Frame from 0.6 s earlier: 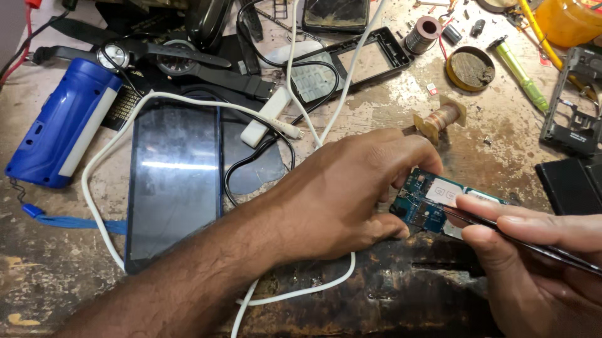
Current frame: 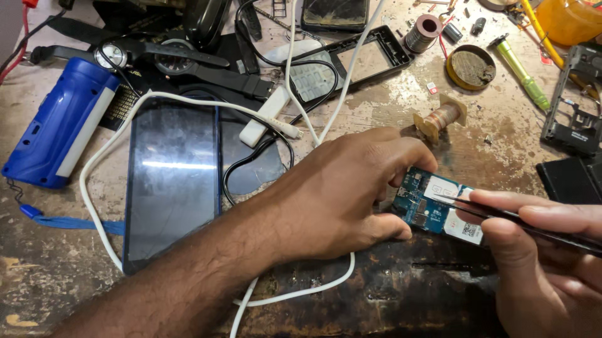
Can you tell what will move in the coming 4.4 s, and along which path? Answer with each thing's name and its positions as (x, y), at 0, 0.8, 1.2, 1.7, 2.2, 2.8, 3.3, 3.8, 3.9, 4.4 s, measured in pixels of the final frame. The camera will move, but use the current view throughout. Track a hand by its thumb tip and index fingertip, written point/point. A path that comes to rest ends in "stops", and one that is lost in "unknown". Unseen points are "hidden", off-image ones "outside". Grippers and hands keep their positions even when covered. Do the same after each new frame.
black metal tweezers: (522, 223) (521, 220) (517, 232) (516, 233) (511, 245) (507, 245) (507, 248) (508, 252) (508, 254) (577, 255)
left hand: (412, 241)/(422, 177) (418, 244)/(420, 179) (415, 245)/(420, 177) (413, 244)/(424, 176) (412, 246)/(426, 176) (411, 245)/(427, 176) (410, 245)/(426, 174) (410, 252)/(413, 182) (409, 252)/(413, 183) (408, 254)/(411, 189)
right hand: (499, 219)/(528, 205) (508, 210)/(532, 202) (491, 218)/(515, 206) (495, 224)/(524, 216) (479, 225)/(495, 227) (474, 226)/(503, 222) (473, 232)/(503, 224) (474, 237)/(500, 226) (476, 237)/(492, 229) outside/(567, 248)

